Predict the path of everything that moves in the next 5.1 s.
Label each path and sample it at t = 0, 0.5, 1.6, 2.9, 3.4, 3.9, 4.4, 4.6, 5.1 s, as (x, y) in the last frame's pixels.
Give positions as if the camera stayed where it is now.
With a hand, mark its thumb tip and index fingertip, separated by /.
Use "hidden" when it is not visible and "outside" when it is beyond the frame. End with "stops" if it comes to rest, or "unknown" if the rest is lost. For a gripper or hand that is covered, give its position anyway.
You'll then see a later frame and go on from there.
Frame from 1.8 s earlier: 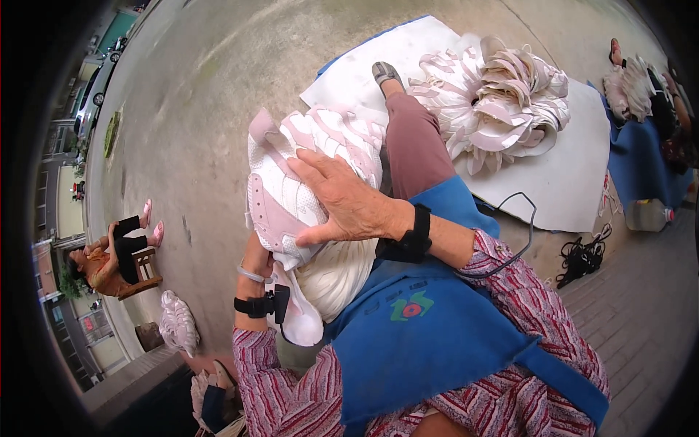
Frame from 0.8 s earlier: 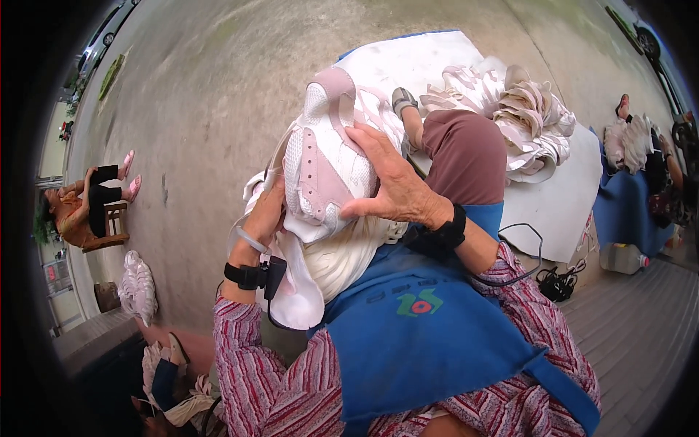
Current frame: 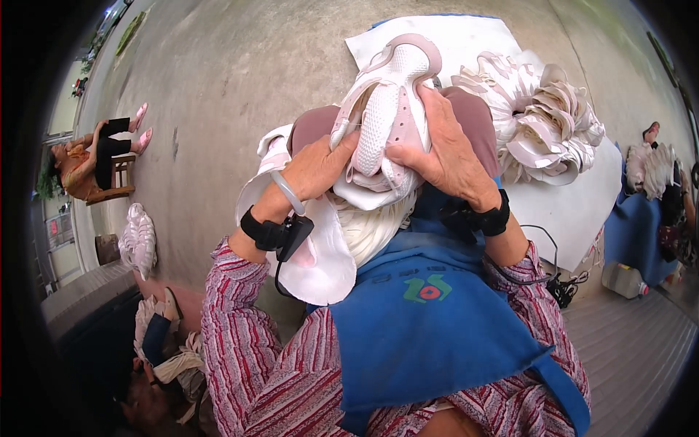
stack of white and pink shoe uppers: (388, 120) (384, 118) (399, 123) (406, 123) (409, 101) (398, 111) (405, 92) stops
left hand: (354, 128)/(348, 161) (360, 157)/(340, 168) (373, 158)/(381, 93) (375, 141)/(391, 92) (384, 147)/(403, 100) (388, 166)/(399, 108) (378, 182)/(397, 130) (376, 189)/(391, 134) (394, 88)/(365, 61)
right hand: (387, 155)/(425, 90) (400, 128)/(412, 78) (453, 166)/(450, 168) (513, 257)/(505, 210) (406, 173)/(412, 104) (415, 178)/(410, 107) (409, 188)/(412, 115) (407, 171)/(408, 124) (390, 166)/(391, 133)

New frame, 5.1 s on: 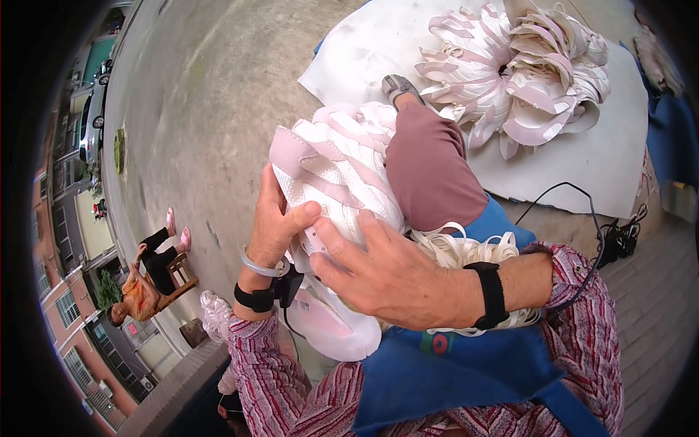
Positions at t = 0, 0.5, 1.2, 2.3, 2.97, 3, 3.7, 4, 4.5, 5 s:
stack of white and pink shoe uppers: (333, 180) (323, 188) (326, 194) (341, 213) (373, 189) (373, 189) (345, 195) (345, 197) (351, 183) (350, 186)
left hand: (314, 204)/(294, 153) (282, 208)/(297, 156) (282, 210)/(288, 170) (264, 168)/(282, 159) (286, 153)/(300, 154) (284, 154)/(299, 155) (321, 256)/(320, 237) (328, 260)/(315, 252) (337, 233)/(310, 209) (352, 253)/(315, 211)
right hand: (347, 282)/(334, 252) (353, 279)/(345, 259) (341, 292)/(311, 281) (384, 199)/(368, 179) (403, 232)/(363, 183) (402, 245)/(360, 190) (375, 241)/(325, 224) (387, 226)/(331, 225) (371, 188)/(329, 184) (390, 204)/(337, 199)

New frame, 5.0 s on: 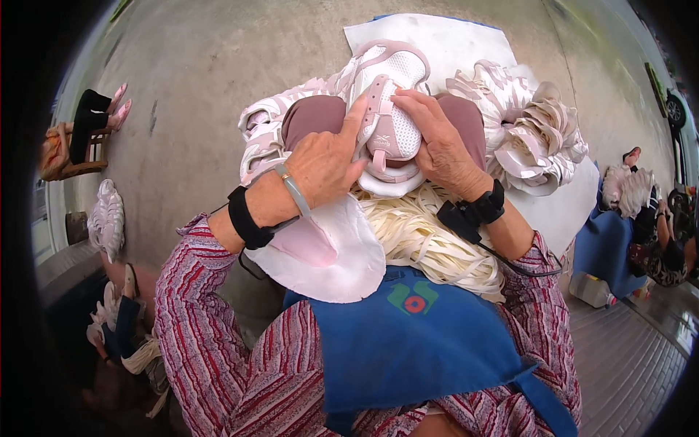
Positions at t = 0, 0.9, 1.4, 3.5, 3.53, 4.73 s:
stack of white and pink shoe uppers: (388, 109) (415, 121) (415, 121) (407, 116) stops
white and pink shoe upper: (317, 246) (317, 246) (317, 246) (319, 203) (318, 202) (352, 113)
left hand: (359, 162)/(357, 103) (360, 84)/(371, 74) (336, 92)/(331, 92) (312, 156)/(322, 143) (311, 153)/(321, 138) (322, 159)/(320, 186)
right hand: (428, 136)/(400, 102) (427, 120)/(444, 91) (433, 99)/(438, 79) (399, 232)/(354, 217) (397, 232)/(354, 217) (411, 105)/(403, 99)

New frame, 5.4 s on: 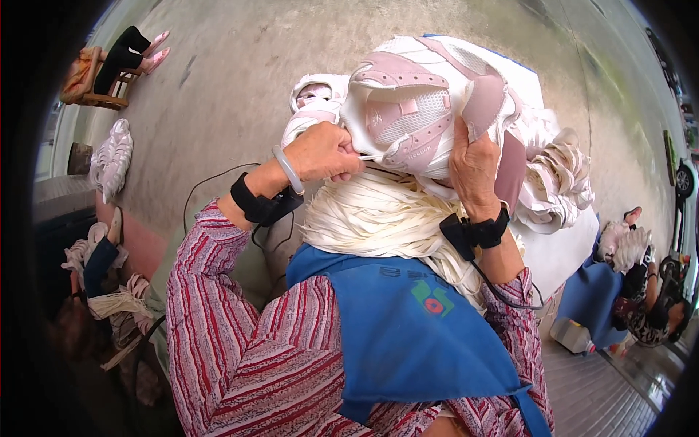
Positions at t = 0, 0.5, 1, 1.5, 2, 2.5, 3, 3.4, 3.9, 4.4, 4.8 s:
stack of white and pink shoe uppers: (456, 127) (456, 127) (456, 127) (456, 127) (456, 127) (474, 128) (451, 98) (433, 78) stops
white and pink shoe upper: (421, 109) (426, 120) (440, 141) (489, 169) (457, 151) (394, 115) (454, 135) (458, 134) (459, 138) (451, 140) (458, 136)
left hand: (358, 167)/(345, 169) (358, 164)/(350, 164) (356, 153)/(352, 138) (383, 186)/(386, 157) (391, 137)/(392, 124) (361, 152)/(370, 121) (395, 154)/(391, 127) (411, 164)/(391, 119) (442, 177)/(445, 110) (415, 179)/(455, 146) (451, 188)/(471, 162)
right hand: (458, 123)/(459, 117) (459, 134)/(459, 128) (480, 151)/(470, 147) (554, 182)/(556, 163) (522, 147)/(503, 152) (447, 196)/(443, 157) (457, 178)/(473, 127) (455, 206)/(495, 149) (474, 179)/(491, 135) (457, 195)/(479, 153) (478, 191)/(491, 148)

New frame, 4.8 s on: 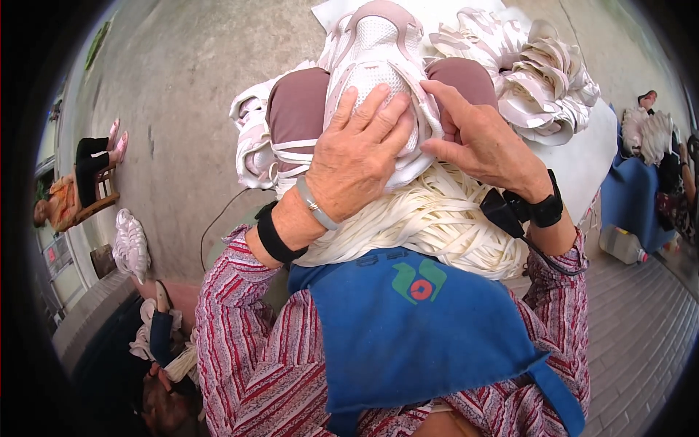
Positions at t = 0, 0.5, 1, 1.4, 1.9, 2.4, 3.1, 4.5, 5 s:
single cream shoelace: hidden hidden hidden hidden hidden hidden (536, 223) (561, 199) (608, 213)
left hand: (400, 154)/(409, 113) (376, 165)/(369, 113) (396, 145)/(355, 89) (394, 152)/(356, 90) (325, 149)/(315, 116) (449, 234)/(474, 215) (454, 237)/(502, 237) (485, 235)/(506, 195) (485, 233)/(504, 192)
right hand: (430, 145)/(426, 86) (423, 153)/(419, 88) (406, 149)/(390, 80) (406, 145)/(390, 81) (462, 223)/(461, 171) (532, 204)/(528, 194) (528, 231)/(517, 211) (591, 194)/(587, 199) (692, 229)/(689, 226)

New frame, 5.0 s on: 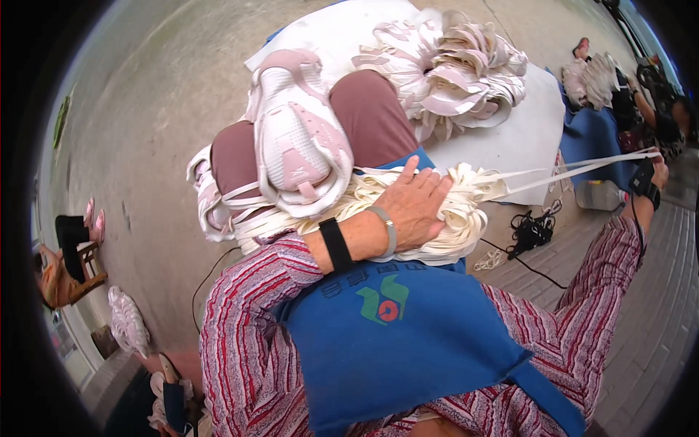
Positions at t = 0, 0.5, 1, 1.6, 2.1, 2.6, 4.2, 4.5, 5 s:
single cream shoelace: (568, 169) (491, 97) (323, 166) (331, 137) (261, 129) (268, 117) (273, 120) (285, 115) (283, 120)
left hand: (437, 225)/(443, 180) (433, 187)/(423, 105) (199, 80)/(255, 94) (140, 127)/(164, 124) (137, 187)/(155, 198) (278, 204)/(276, 195) (237, 143)/(240, 126) (263, 143)/(263, 129) (256, 143)/(257, 148)
right hand: (657, 144)/(653, 144) (540, 45)/(508, 42) (388, 195)/(377, 176) (562, 138)/(561, 150) (373, 58)/(360, 75) (378, 134)/(362, 112) (332, 117)/(313, 102) (317, 106)/(310, 96) (322, 98)/(319, 96)

